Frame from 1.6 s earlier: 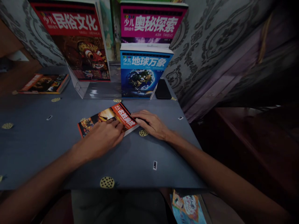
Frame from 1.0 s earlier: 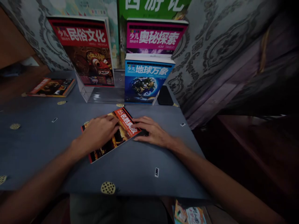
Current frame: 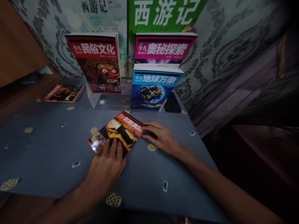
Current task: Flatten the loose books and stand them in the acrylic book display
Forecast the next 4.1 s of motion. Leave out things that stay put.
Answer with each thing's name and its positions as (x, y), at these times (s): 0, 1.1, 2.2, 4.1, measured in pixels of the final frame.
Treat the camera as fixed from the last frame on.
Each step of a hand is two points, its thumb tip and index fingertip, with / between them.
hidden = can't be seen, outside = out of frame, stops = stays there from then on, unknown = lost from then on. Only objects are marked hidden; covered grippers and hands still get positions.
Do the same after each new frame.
red and black landmarks book: (117, 135) (118, 134) (118, 138) (124, 146)
left hand: (121, 155)/(120, 143) (121, 154)/(120, 145) (101, 150)/(102, 137) (101, 129)/(106, 130)
right hand: (143, 135)/(139, 129) (146, 131)/(140, 127) (116, 185)/(106, 173) (129, 160)/(118, 150)

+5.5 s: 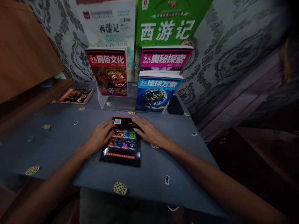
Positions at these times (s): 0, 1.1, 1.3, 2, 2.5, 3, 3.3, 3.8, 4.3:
left hand: (113, 130)/(116, 128) (115, 126)/(115, 122) (115, 126)/(116, 122) (128, 129)/(126, 126) (138, 140)/(131, 136) (138, 137)/(131, 138) (139, 140)/(131, 137) (120, 125)/(119, 117) (122, 122)/(119, 120)
right hand: (133, 129)/(129, 120) (131, 167)/(125, 162) (128, 155)/(122, 148) (144, 120)/(138, 119) (147, 118)/(141, 117) (148, 116)/(142, 117) (145, 121)/(140, 119) (135, 135)/(134, 124) (136, 134)/(137, 116)

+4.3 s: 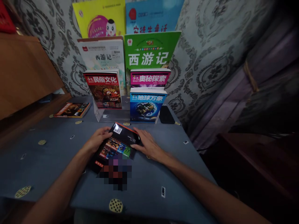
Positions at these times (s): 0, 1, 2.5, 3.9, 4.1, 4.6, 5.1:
red and black landmarks book: (114, 151) (116, 141) (102, 87) (107, 103) (107, 105) stops
left hand: (116, 134)/(114, 132) (104, 123)/(106, 121) (91, 99)/(91, 90) (97, 109)/(97, 106) (97, 109)/(96, 106) (96, 107)/(94, 103) (96, 106)/(95, 103)
right hand: (131, 145)/(132, 127) (123, 155)/(124, 154) (117, 97)/(114, 91) (119, 107)/(116, 105) (119, 108)/(116, 104) (119, 109)/(120, 98) (117, 112)/(119, 100)

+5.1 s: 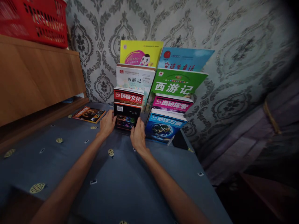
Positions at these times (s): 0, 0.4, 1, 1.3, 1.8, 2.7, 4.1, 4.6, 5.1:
left hand: (115, 116)/(115, 114) (115, 116)/(114, 114) (116, 116)/(113, 107) (124, 116)/(128, 106) (125, 115)/(129, 104) unknown
right hand: (134, 126)/(138, 115) (133, 127)/(137, 117) (133, 128)/(137, 117) (133, 128)/(137, 116) (132, 128)/(136, 116) (132, 127)/(132, 117) (130, 128)/(129, 118) (126, 132)/(125, 121) (124, 135)/(122, 125)

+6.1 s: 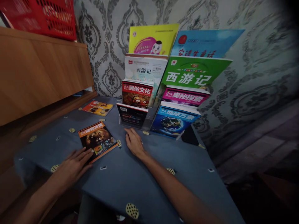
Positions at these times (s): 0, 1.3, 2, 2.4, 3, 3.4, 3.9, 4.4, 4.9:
orange lion-cover animal book: (98, 141) (128, 173) (129, 174) (130, 175) (130, 170) (132, 167) stops
left hand: (90, 163)/(93, 153) (119, 170)/(124, 149) (133, 171)/(139, 158) (133, 212)/(148, 202) (131, 203)/(147, 200) (132, 199)/(149, 197) (134, 200)/(148, 195) (138, 203)/(136, 178) (137, 201)/(136, 181)
right hand: (127, 135)/(121, 129) (120, 155)/(120, 141) (147, 158)/(140, 147) (144, 161)/(139, 149) (145, 160)/(138, 152) (122, 155)/(117, 145) (145, 158)/(139, 147) (145, 210)/(137, 193) (141, 206)/(137, 195)

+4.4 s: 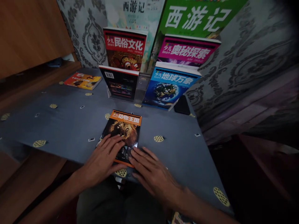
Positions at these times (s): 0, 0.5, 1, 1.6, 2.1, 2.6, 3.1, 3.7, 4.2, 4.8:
orange lion-cover animal book: (121, 135) (120, 134) (121, 135) (125, 133) (127, 132) (127, 134) (127, 133) (125, 130) stops
left hand: (127, 165)/(126, 145) (126, 164)/(126, 148) (112, 136)/(117, 128) (112, 122)/(105, 120) (118, 122)/(118, 119) (119, 122)/(119, 119) (113, 140)/(117, 128) (117, 122)/(119, 119) stops
right hand: (133, 169)/(126, 157) (129, 167)/(125, 159) (129, 171)/(127, 158) (152, 136)/(144, 133) (124, 185)/(116, 160) (141, 137)/(135, 125) (143, 136)/(141, 128) (125, 126)/(120, 121) (134, 117)/(130, 110) (146, 151)/(137, 142)

